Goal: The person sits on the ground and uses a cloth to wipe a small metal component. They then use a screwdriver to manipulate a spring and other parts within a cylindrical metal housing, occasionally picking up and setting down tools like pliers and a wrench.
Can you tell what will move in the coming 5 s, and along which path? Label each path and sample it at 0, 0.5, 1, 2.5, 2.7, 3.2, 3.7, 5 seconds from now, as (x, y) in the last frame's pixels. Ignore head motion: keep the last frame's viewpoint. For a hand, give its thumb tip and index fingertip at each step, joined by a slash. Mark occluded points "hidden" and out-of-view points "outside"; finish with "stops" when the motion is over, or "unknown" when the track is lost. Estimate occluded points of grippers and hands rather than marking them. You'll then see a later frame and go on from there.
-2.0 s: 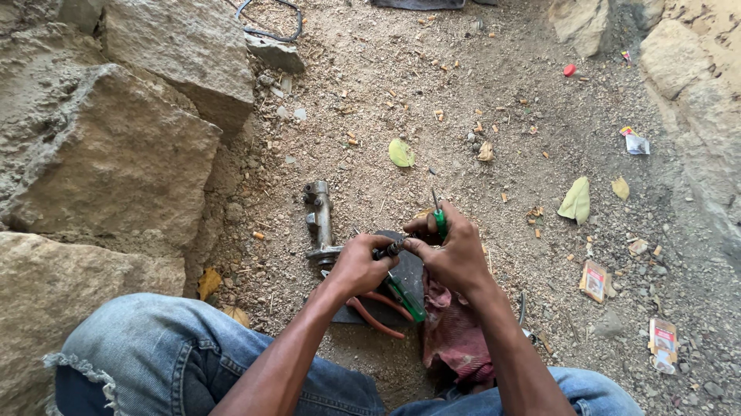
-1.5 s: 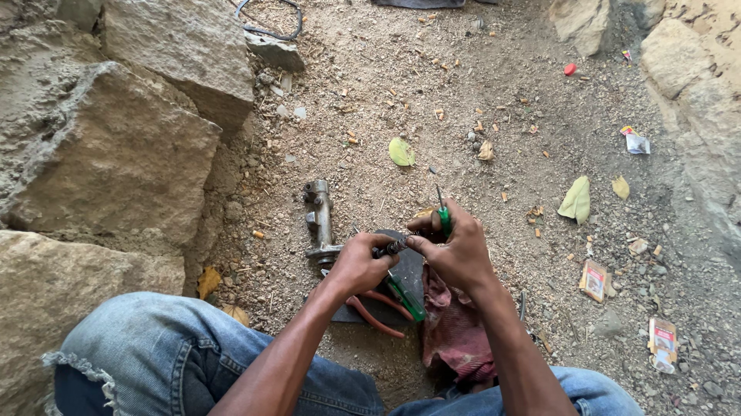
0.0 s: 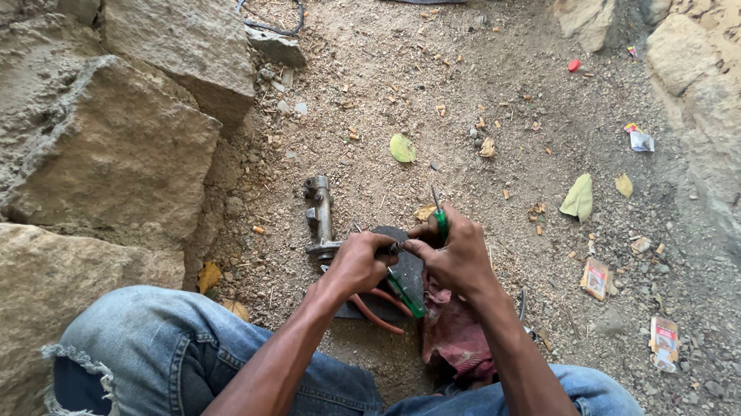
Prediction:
small green screwdriver: (439, 215) (438, 216) (452, 216) (448, 210) (446, 214) (457, 208) (476, 199) (469, 202)
metal coil spring: (396, 247) (399, 251) (399, 242) (424, 244) (423, 247) (427, 243) (413, 228) (415, 225)
small metal piston: (381, 251) (385, 253) (369, 229) hidden hidden hidden (393, 233) (391, 230)
left hand: (381, 261)/(397, 247) (381, 265)/(395, 253) (377, 231)/(382, 221) (400, 252)/(391, 259) (402, 328)/(385, 299) (400, 255)/(396, 256) (393, 224)/(400, 231) (395, 233)/(405, 224)
right hand: (411, 245)/(426, 233) (409, 247)/(425, 235) (415, 238)/(434, 230) (430, 233)/(443, 227) (429, 236)/(441, 230) (433, 231)/(448, 230) (435, 222)/(460, 212) (430, 217)/(452, 217)

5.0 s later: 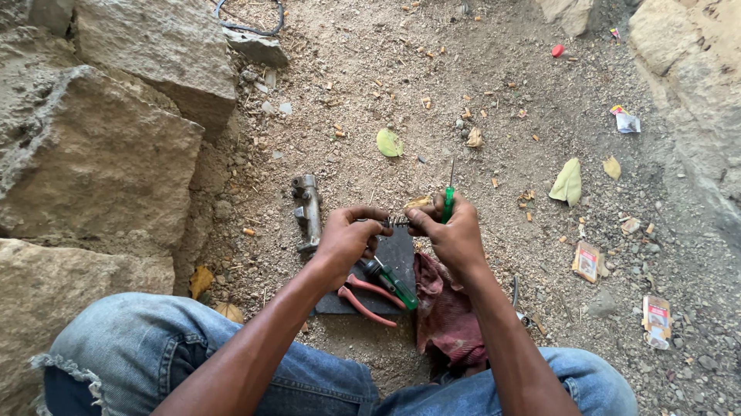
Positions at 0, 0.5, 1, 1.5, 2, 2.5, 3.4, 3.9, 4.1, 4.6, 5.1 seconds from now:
small green screwdriver: (449, 193) (453, 191) (454, 191) (453, 193) (452, 194) (451, 197) (435, 206) (433, 207) (434, 205) (436, 208) (414, 217)
metal coil spring: (398, 220) (401, 220) (400, 221) (399, 221) (401, 222) (396, 221) (385, 222) (381, 222) (382, 223) (381, 222) (363, 226)
small metal piston: (375, 225) (364, 222) (364, 222) (364, 223) (366, 224) (367, 221) (349, 205) (353, 209) (352, 209) (352, 210) hidden
left hand: (379, 228)/(389, 219) (383, 224)/(387, 214) (379, 218)/(383, 220) (380, 218)/(384, 221) (384, 220)/(383, 222) (381, 220)/(381, 215) (351, 197)/(352, 184) (360, 199)/(354, 194) (361, 200)/(356, 195) (360, 198)/(360, 193) (354, 210)/(368, 210)
right hand: (413, 211)/(434, 209) (417, 208)/(437, 206) (418, 208)/(438, 207) (417, 209)/(437, 208) (417, 208)/(437, 210) (415, 210)/(434, 212) (404, 215)/(407, 219) (399, 216)/(413, 220) (398, 216)/(416, 219) (398, 215)/(415, 221) (368, 231)/(394, 234)

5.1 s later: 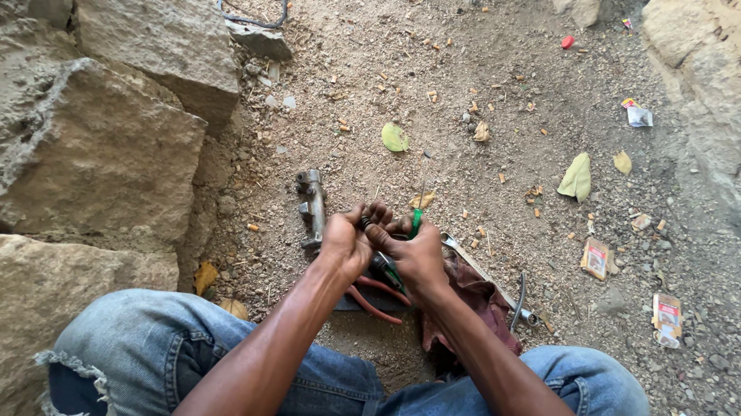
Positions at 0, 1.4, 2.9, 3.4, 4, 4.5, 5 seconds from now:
small green screwdriver: (418, 214) (365, 259) stops
large green screwdriver: (388, 269) (390, 231) (374, 256) (377, 254) (381, 254) (381, 254) (374, 258)
metal coil spring: (366, 222) (311, 201) (315, 204) (315, 203) (315, 204) (317, 205) hidden
left hand: (356, 206)/(371, 206) (290, 184)/(294, 180) (296, 184)/(291, 174) (300, 184)/(298, 177) (301, 175)/(297, 168) (305, 179)/(303, 168) (302, 181)/(297, 171)
right hand: (371, 227)/(398, 230) (435, 254)/(419, 236) (384, 276)/(383, 248) (388, 277)/(386, 248) (395, 278)/(387, 248) (396, 280)/(387, 248) (386, 286)/(378, 254)

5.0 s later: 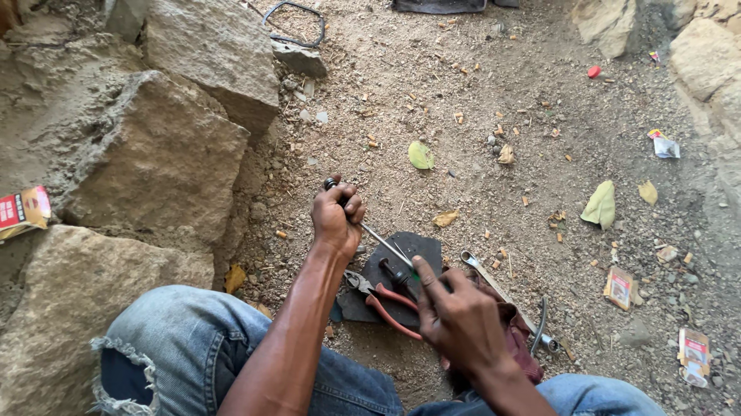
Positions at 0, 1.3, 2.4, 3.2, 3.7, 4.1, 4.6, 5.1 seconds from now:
large green screwdriver: (411, 265) (392, 281) (400, 284) (399, 277) (405, 272) (404, 280) (403, 290) (408, 282)
left hand: (342, 187)/(337, 177) (338, 185)/(330, 179) (341, 186)/(333, 178) (338, 186)/(330, 179) (335, 188)/(327, 184) (341, 192)/(331, 187) (344, 192)/(335, 187) (340, 192)/(331, 192)
right hand: (421, 292)/(416, 261) (402, 291)/(392, 280) (399, 289)/(400, 293) (405, 280)/(402, 291) (405, 279)/(409, 275) (406, 281)/(400, 286) (413, 281)/(400, 300) (408, 287)/(413, 285)

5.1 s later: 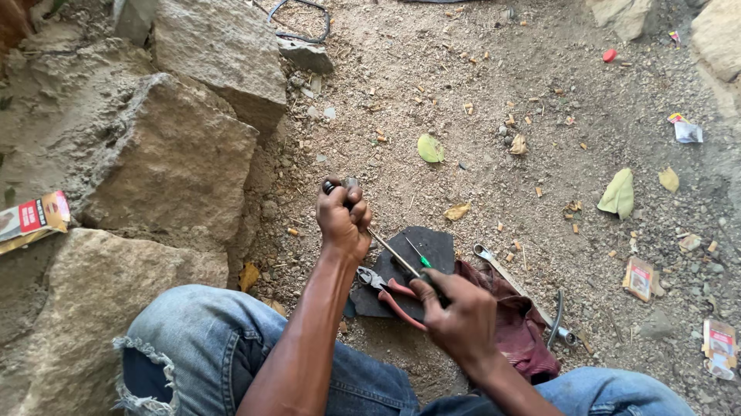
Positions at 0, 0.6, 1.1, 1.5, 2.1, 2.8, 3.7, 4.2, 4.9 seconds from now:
large green screwdriver: (418, 277) (419, 269) (417, 265) (416, 273) (425, 262) (433, 257) (435, 268) stops
metal coil spring: hidden hidden (348, 215) (351, 220) (353, 218) (359, 219) (362, 218) stops
small metal piston: (332, 191) (326, 192) (330, 199) (334, 206) (331, 203) (335, 204) (340, 200) stops
left hand: (347, 190)/(338, 190) (342, 192)/(332, 191) (319, 190)/(332, 190) (323, 193)/(333, 194) (318, 189)/(329, 194) (326, 191)/(334, 203) (332, 189)/(339, 201) stops
right hand: (418, 282)/(423, 280) (422, 269)/(422, 275) (414, 278)/(423, 260) (429, 274)/(421, 264) (421, 279)/(432, 258) (444, 263)/(447, 249) (440, 264)/(433, 274) (448, 267)/(444, 256) (445, 259)/(434, 276)

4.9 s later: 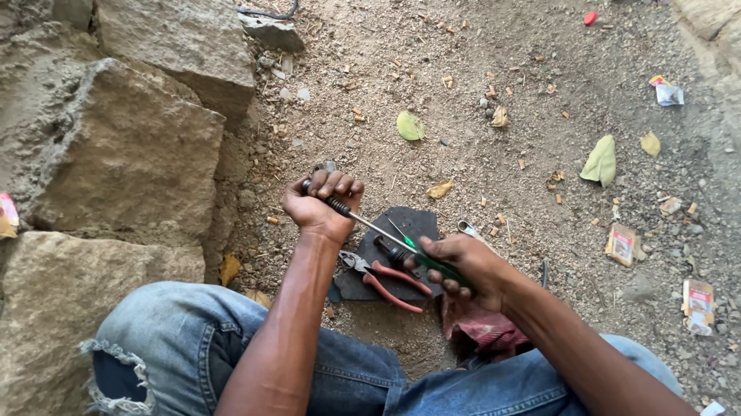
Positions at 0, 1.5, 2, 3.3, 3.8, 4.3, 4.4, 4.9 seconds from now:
large green screwdriver: (413, 252) (428, 242) (429, 250) (447, 244) stops
cylindrical metal housing: (323, 180) (323, 180) (323, 180) (347, 198) (369, 169) (348, 195) (351, 197) (384, 188)
metal coil spring: (338, 206) (323, 208) (338, 207) (434, 229) (447, 230) (437, 237) (438, 239) (444, 229)
small metal piston: (315, 190) (301, 197) (326, 195) (430, 217) (447, 208) (441, 214) (442, 214) (457, 206)
left hand: (306, 178)/(313, 190) (284, 184)/(299, 193) (328, 182)/(336, 179) (341, 205)/(348, 203) (361, 171)/(370, 160) (357, 178)/(359, 173) (364, 183)/(362, 179) (398, 197)/(392, 180)
right hand: (419, 244)/(411, 262) (431, 242)/(428, 239) (426, 258)/(433, 247) (423, 234)/(425, 231) (439, 217)/(434, 216) (455, 204)/(436, 206) (451, 207)/(434, 205) (456, 207)/(452, 195)

